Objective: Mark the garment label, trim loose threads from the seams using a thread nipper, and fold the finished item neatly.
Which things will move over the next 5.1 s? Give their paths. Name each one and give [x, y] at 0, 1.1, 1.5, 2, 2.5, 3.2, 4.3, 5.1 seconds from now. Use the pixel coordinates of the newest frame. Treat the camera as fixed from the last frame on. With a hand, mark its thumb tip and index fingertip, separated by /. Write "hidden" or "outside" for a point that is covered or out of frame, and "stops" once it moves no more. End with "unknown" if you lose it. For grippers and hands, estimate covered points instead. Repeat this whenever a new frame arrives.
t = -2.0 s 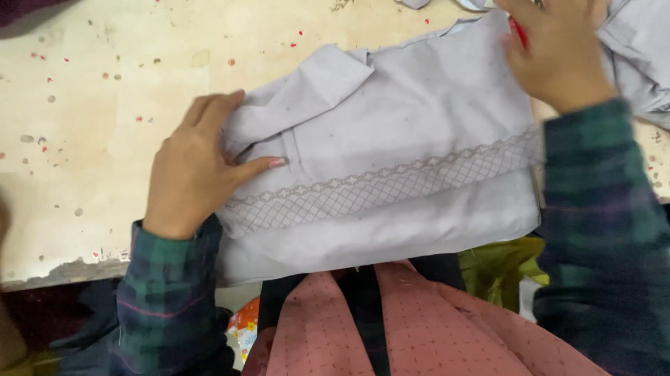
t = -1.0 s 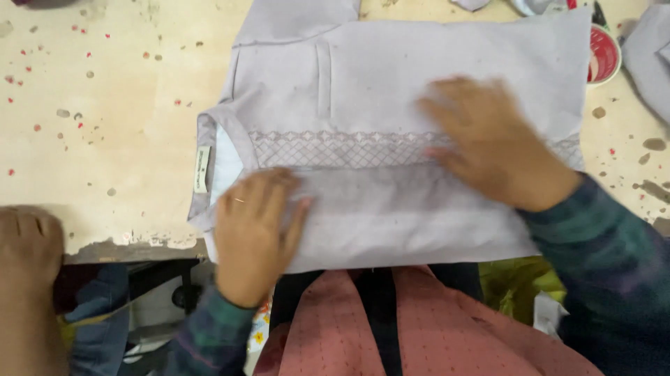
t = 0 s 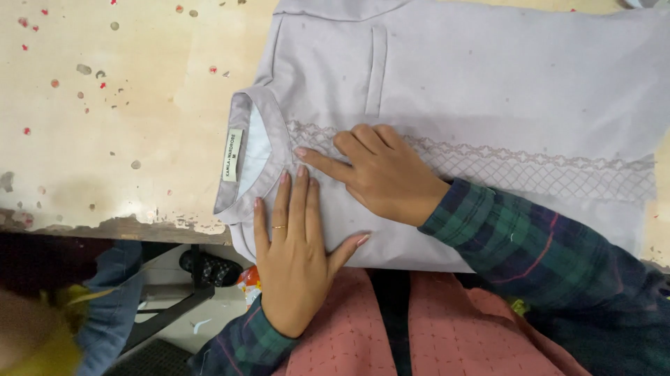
light grey embroidered shirt: [445, 141] [445, 141] [445, 141] [445, 141] [446, 144] [442, 146] [436, 158] [416, 143]
left hand: [371, 232]/[313, 179] [375, 226]/[315, 168] [383, 225]/[311, 164] [380, 218]/[318, 160] [384, 217]/[323, 161] [386, 216]/[324, 162] [431, 240]/[415, 158] [285, 273]/[290, 279]
right hand: [351, 156]/[300, 150] [336, 166]/[315, 162] [532, 198]/[505, 162] outside [643, 191]/[655, 185] [636, 195]/[650, 198] [394, 76]/[362, 58] outside

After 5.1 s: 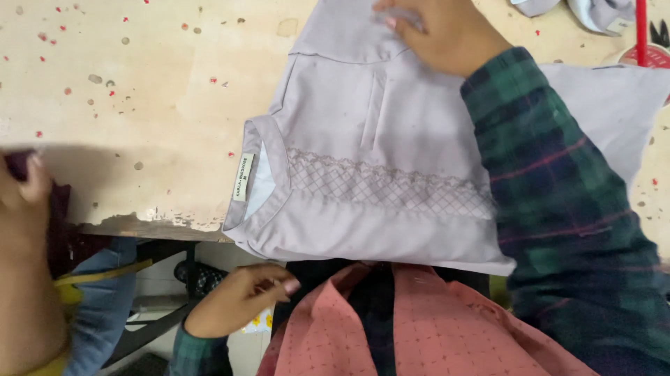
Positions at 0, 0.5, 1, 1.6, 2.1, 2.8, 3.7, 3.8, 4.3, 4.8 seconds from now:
light grey embroidered shirt: [419, 162] [414, 190] [406, 15] [413, 83] [401, 95] [401, 95] [395, 98] [417, 98] [471, 113] [472, 121]
left hand: [295, 284]/[299, 291] [237, 294]/[222, 311] [102, 11]/outside [456, 225]/[466, 162] [428, 236]/[446, 168] [168, 128]/[87, 119] [203, 91]/[199, 112] [247, 86]/[234, 56] [461, 250]/[475, 188] [457, 255]/[466, 183]
right hand: [390, 19]/[378, 10] [361, 127]/[353, 110] outside [522, 197]/[522, 143] [561, 202]/[581, 148] [573, 176]/[616, 135] [520, 210]/[531, 168] [527, 210]/[537, 164] [647, 179]/outside [562, 186]/[579, 142]

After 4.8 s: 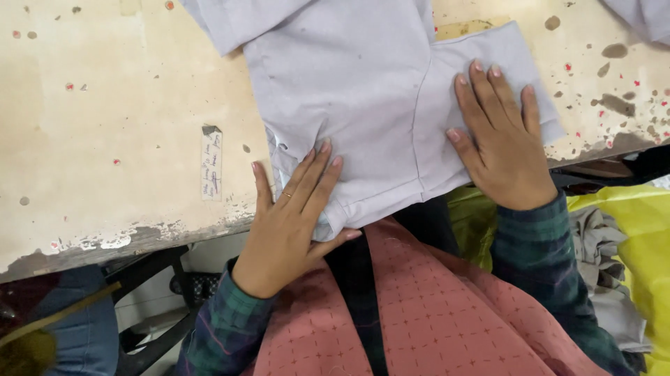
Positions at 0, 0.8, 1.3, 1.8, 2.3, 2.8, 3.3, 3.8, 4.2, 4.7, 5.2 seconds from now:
light grey embroidered shirt: [351, 84] [356, 78] [360, 78] [360, 82] [365, 82] [366, 81] [363, 83] [363, 83] [380, 92] [364, 86] [364, 92]
left hand: [361, 233]/[340, 159] [360, 191]/[336, 128] [328, 158]/[335, 140] [320, 136]/[311, 150] [331, 145]/[322, 138] [421, 217]/[419, 151] [420, 228]/[411, 155] [419, 193]/[403, 160] [372, 128]/[377, 102] [338, 142]/[343, 127] [325, 158]/[314, 143]
right hand: [452, 131]/[459, 78] [453, 157]/[448, 115] [440, 176]/[426, 155] [419, 199]/[423, 136] [439, 208]/[430, 147] [438, 227]/[412, 199] [436, 227]/[421, 185] [437, 222]/[428, 178] [441, 216]/[433, 175] [484, 77]/[492, 69] unknown

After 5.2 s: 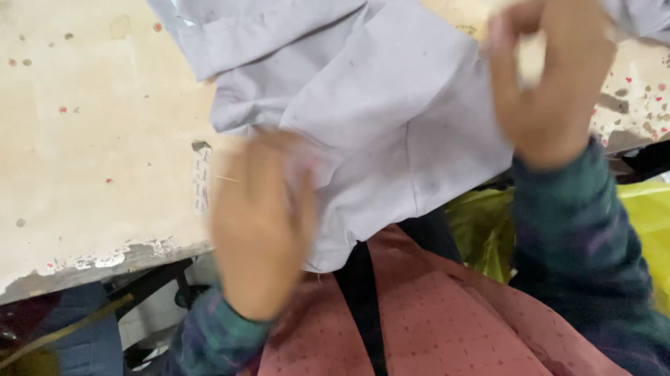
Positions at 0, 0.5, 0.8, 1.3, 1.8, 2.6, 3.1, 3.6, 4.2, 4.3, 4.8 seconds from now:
light grey embroidered shirt: [351, 94] [357, 83] [359, 61] [361, 65] [361, 65] [315, 94] [280, 116] [269, 115] [263, 116] [261, 118] [268, 134]
left hand: [313, 160]/[302, 145] [410, 196]/[394, 120] [399, 163]/[399, 93] [422, 182]/[428, 106] [418, 186]/[430, 104] [309, 207]/[317, 195] [308, 207]/[297, 154] [315, 217]/[297, 161] [317, 204]/[351, 211] [320, 199]/[355, 208] [336, 212]/[353, 231]

